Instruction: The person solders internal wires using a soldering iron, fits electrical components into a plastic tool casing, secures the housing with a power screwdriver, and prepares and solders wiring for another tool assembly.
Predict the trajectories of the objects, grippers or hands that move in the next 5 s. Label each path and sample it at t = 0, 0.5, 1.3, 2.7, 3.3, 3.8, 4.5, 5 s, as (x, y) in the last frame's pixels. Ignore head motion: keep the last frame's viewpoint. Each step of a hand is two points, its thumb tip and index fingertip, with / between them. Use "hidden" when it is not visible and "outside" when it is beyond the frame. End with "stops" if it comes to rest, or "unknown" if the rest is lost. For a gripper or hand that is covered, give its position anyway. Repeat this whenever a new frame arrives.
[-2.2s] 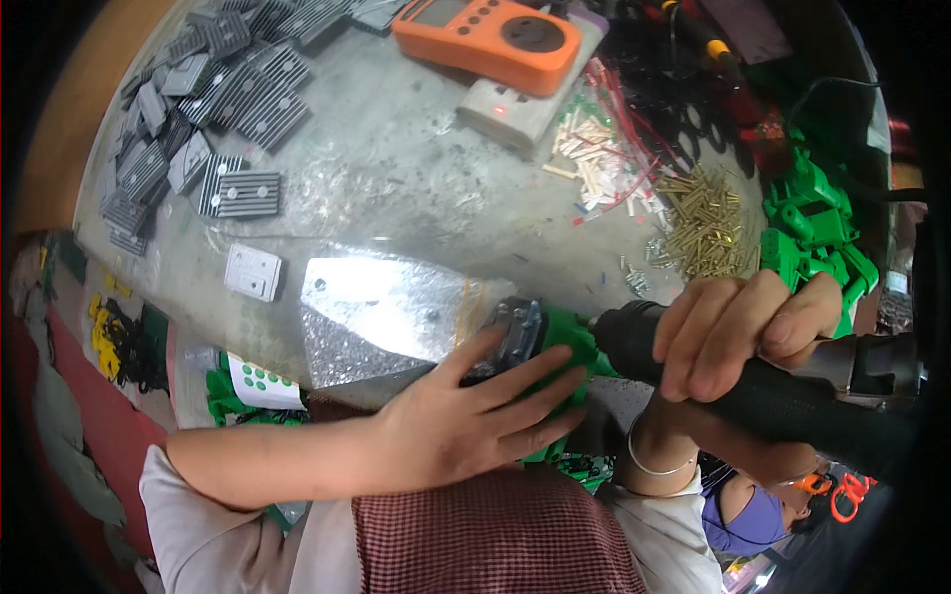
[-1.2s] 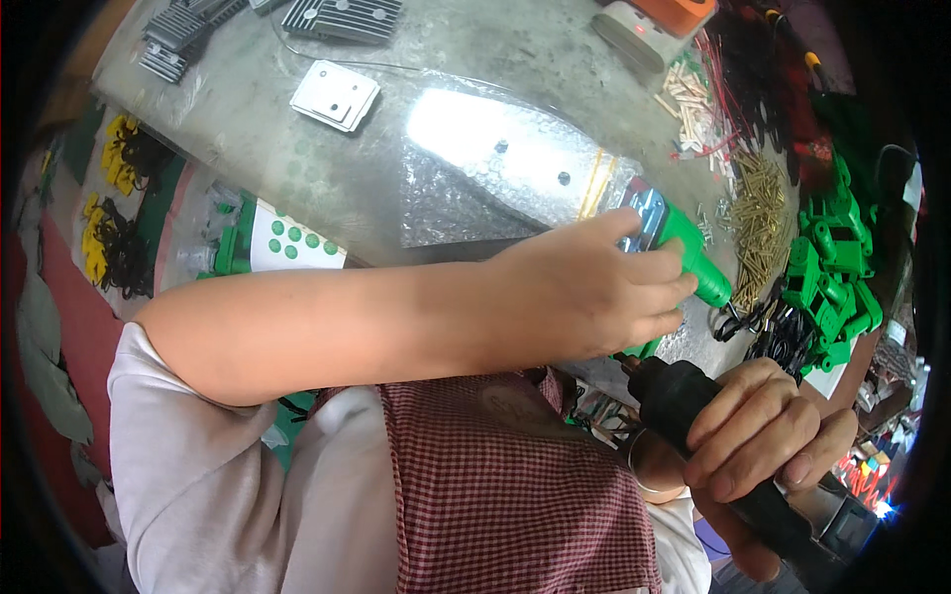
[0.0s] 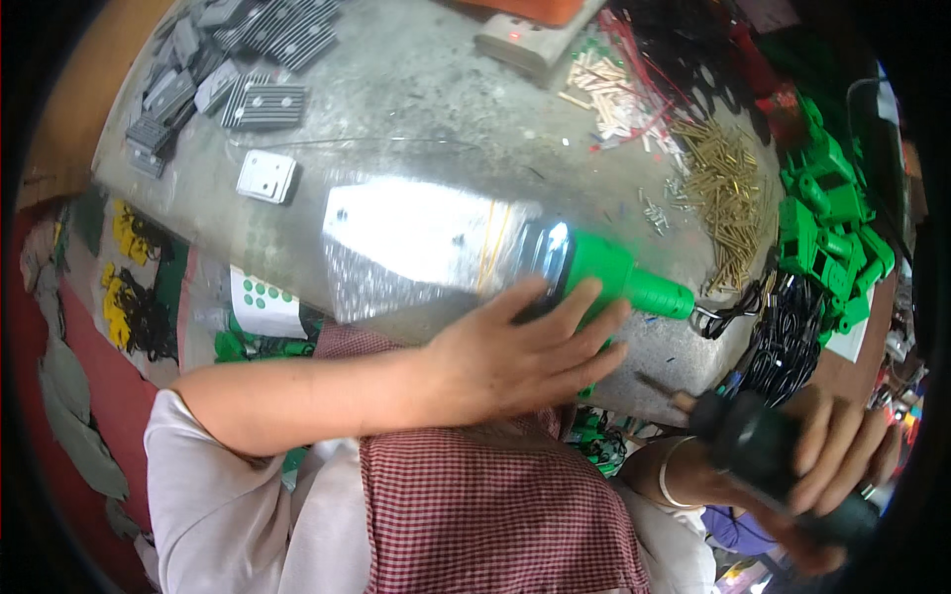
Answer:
black power screwdriver: (773, 457) (737, 336) (722, 337) (707, 367) (714, 375) (736, 359) (772, 340) (762, 342)
assembled green heating tool: (572, 267) (571, 308) (571, 310) (572, 312) (581, 314) (600, 307) (587, 286) (576, 266)
left hand: (561, 375)/(618, 348) (535, 348)/(557, 254) (542, 357)/(554, 263) (550, 348)/(553, 257) (524, 361)/(566, 260) (516, 350)/(563, 243) (488, 277)/(487, 251) (280, 328)/(274, 297)
right hand: (852, 521)/(876, 451) (800, 357)/(793, 316) (795, 341)/(777, 309) (777, 376)/(767, 352) (781, 382)/(769, 363) (798, 362)/(782, 333) (768, 348)/(783, 344) (473, 410)/(468, 392)

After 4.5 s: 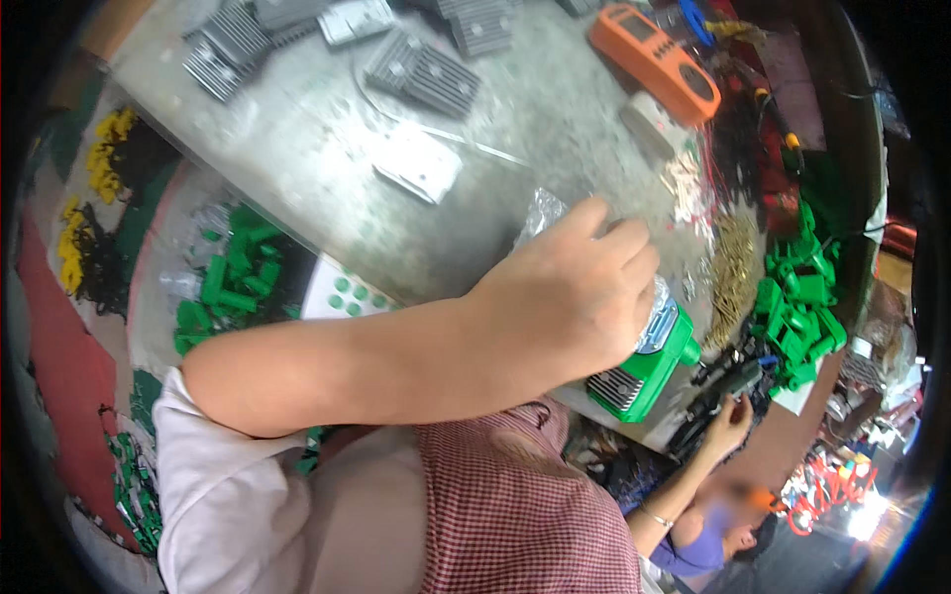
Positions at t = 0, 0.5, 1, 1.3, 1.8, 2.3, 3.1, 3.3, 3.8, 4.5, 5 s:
assembled green heating tool: (654, 334) (647, 317) (647, 317) (647, 317) (647, 317) (647, 317) (631, 470) (390, 379) (194, 347) hidden hidden
left hand: (603, 320)/(602, 297) (344, 334)/(332, 294) (351, 326)/(346, 305) (345, 324)/(339, 306) (273, 293)/(257, 281) (537, 288)/(583, 282) (764, 384)/(795, 352) (338, 416)/(372, 371) (242, 355)/(241, 340) outside unknown
right hand: (728, 392)/(740, 390) (587, 429)/(599, 414) (379, 324)/(397, 320) (373, 327)/(394, 324) (650, 374)/(656, 375) (626, 390)/(636, 383) (800, 346)/(808, 321) (661, 437)/(683, 389) (497, 422)/(471, 394) (556, 387)/(553, 362) (625, 391)/(629, 379)

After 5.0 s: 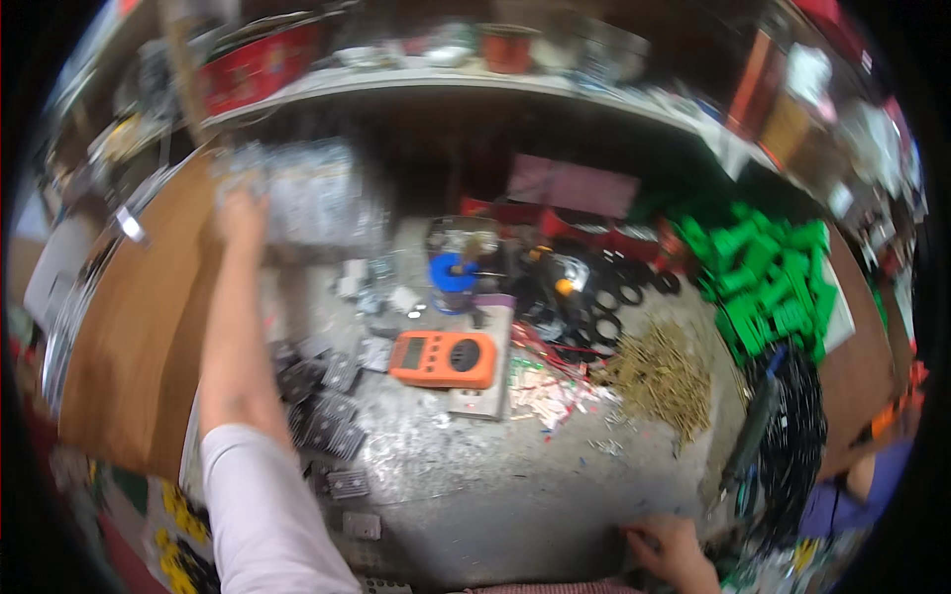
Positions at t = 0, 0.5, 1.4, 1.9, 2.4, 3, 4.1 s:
bubble-wrapped metal heating plate: hidden (425, 427) (546, 539) (560, 515) (543, 516) (564, 518) (579, 525)
black ring gasket: hidden (634, 295) (618, 483) (601, 506) (594, 514) (594, 513) (605, 515)
green plastic casing half: hidden hidden hidden hidden hidden (732, 320) (538, 489)
left hand: (263, 195)/(243, 193) (385, 470)/(387, 458) (549, 556)/(566, 501) (544, 546)/(579, 486) (580, 543)/(602, 492) (571, 556)/(567, 494) (590, 543)/(547, 473)
right hand: (629, 536)/(625, 528) (639, 329)/(637, 314) (640, 481)/(636, 478) (611, 515)/(618, 500) (606, 524)/(614, 516) (726, 333)/(744, 325) (698, 455)/(694, 382)

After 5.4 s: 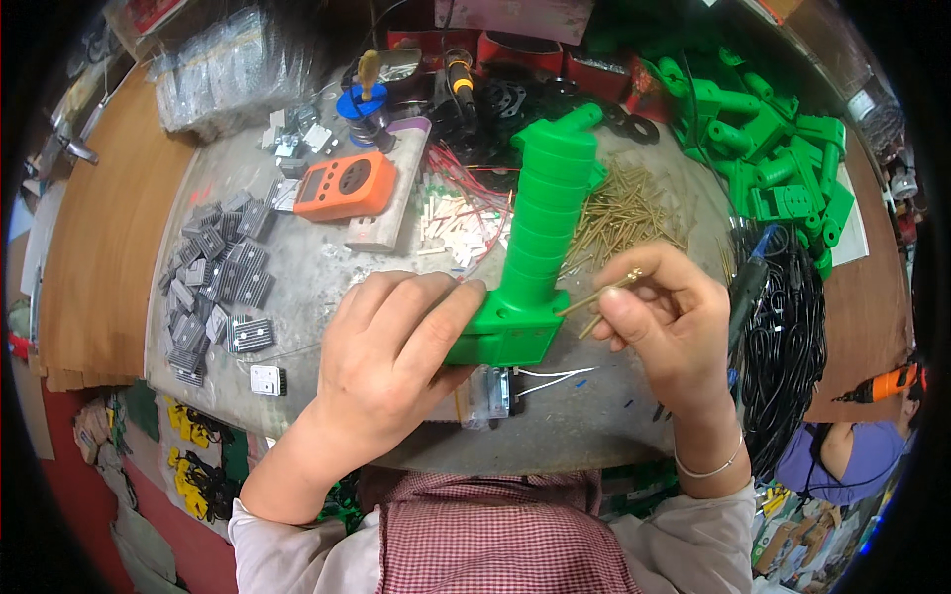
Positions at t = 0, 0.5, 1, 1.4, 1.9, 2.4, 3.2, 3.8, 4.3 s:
black power screwdriver: (746, 290) (746, 290) (746, 290) (746, 290) (746, 290) (746, 290) (760, 338) (705, 361) (684, 358)
bubble-wrapped metal heating plate: (478, 395) (478, 395) (478, 395) (478, 395) (432, 381) (416, 378) (391, 378) (399, 373) (402, 375)
green plastic casing half: (523, 290) (521, 298) (539, 301) (571, 343) (556, 362) (536, 357) (523, 369) stops
long brass screws: (599, 296) (571, 292) (561, 297) hidden hidden hidden hidden hidden hidden
left hand: (452, 358)/(479, 290) (469, 359)/(481, 291) (480, 359)/(490, 303) (490, 376)/(526, 315) (510, 438)/(514, 343) (507, 438)/(592, 385) (500, 431)/(551, 368) (504, 429)/(566, 362) (514, 419)/(566, 369)
right hand: (593, 300)/(590, 281) (576, 312)/(576, 284) (556, 297)/(558, 268) (634, 308)/(611, 258) (602, 395)/(600, 362) (577, 417)/(579, 395) (786, 367)/(738, 284) (779, 346)/(742, 312) (754, 339)/(715, 320)

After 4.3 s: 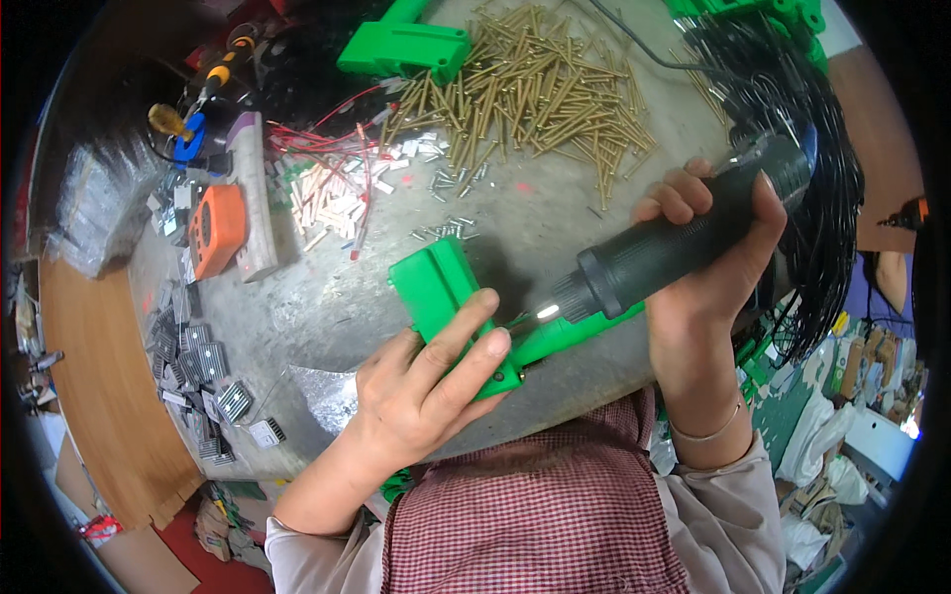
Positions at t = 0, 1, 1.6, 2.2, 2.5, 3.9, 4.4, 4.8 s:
black power screwdriver: (681, 238) (705, 268) (711, 291) (795, 177) (782, 161) stops
bubble-wrapped metal heating plate: (339, 398) (373, 392) (353, 394) (392, 390) (394, 411) (335, 396) (335, 396) (345, 395)
black ring gasket: hidden (442, 372) (454, 366) (466, 359) (449, 403) hidden hidden hidden
green plastic casing half: (464, 324) (461, 329) (470, 328) (475, 333) (484, 398) (354, 439) stops
indicator lights with red wires: hidden hidden hidden hidden hidden (286, 108) (255, 130) (391, 315)
orange multimeter: (217, 229) (217, 229) (217, 229) (217, 229) (217, 229) (217, 229) (203, 222) (199, 236)
white power strip: (253, 198) (253, 198) (253, 198) (253, 198) (253, 198) (253, 198) (239, 207) (233, 232)
left hand: (494, 379)/(505, 323) (472, 402)/(418, 330) (485, 402)/(431, 330) (450, 412)/(403, 344) (395, 456)/(380, 368) (300, 306)/(290, 265) (291, 291)/(285, 250) (341, 369)/(322, 313)
right hand: (775, 182)/(708, 169) (803, 226)/(746, 200) (806, 263)/(764, 234) (830, 209)/(819, 170) (592, 348)/(619, 314) (314, 175)/(317, 159) (297, 168)/(291, 147) (393, 365)/(377, 335)

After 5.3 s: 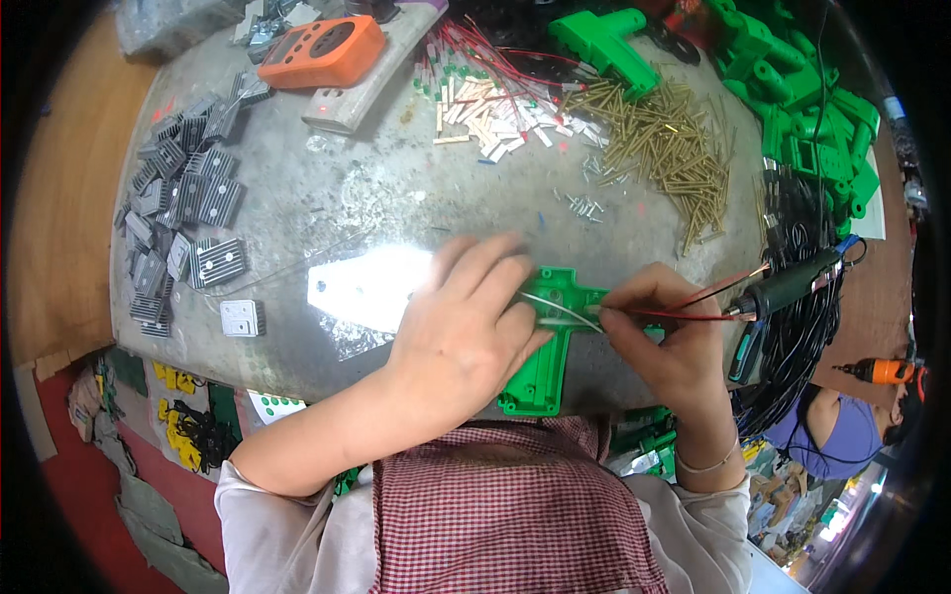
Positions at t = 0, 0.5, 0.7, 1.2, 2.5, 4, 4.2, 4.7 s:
bubble-wrapped metal heating plate: (389, 293) (381, 295) (375, 308) (379, 310) (377, 298) (375, 324) (368, 294) (368, 300)
green plastic casing half: (550, 330) (543, 333) (547, 336) (560, 330) (546, 344) (597, 327) (573, 326) (545, 344)
indicator lights with red wires: (676, 312) (646, 312) (619, 341) (659, 263) (602, 257) (598, 368) hidden hidden
left hand: (524, 340)/(520, 314) (533, 350)/(535, 261) (535, 352)/(537, 265) (537, 352)/(534, 269) (538, 343)/(538, 259) (564, 337)/(612, 259) (558, 301)/(583, 250) (548, 277)/(580, 223)
right hand: (611, 320)/(613, 303) (588, 315)/(594, 300) (575, 309)/(585, 294) (686, 251)/(689, 250) (570, 319)/(576, 309) (580, 368)/(615, 313) (578, 338)/(611, 289) (553, 299)/(568, 276)

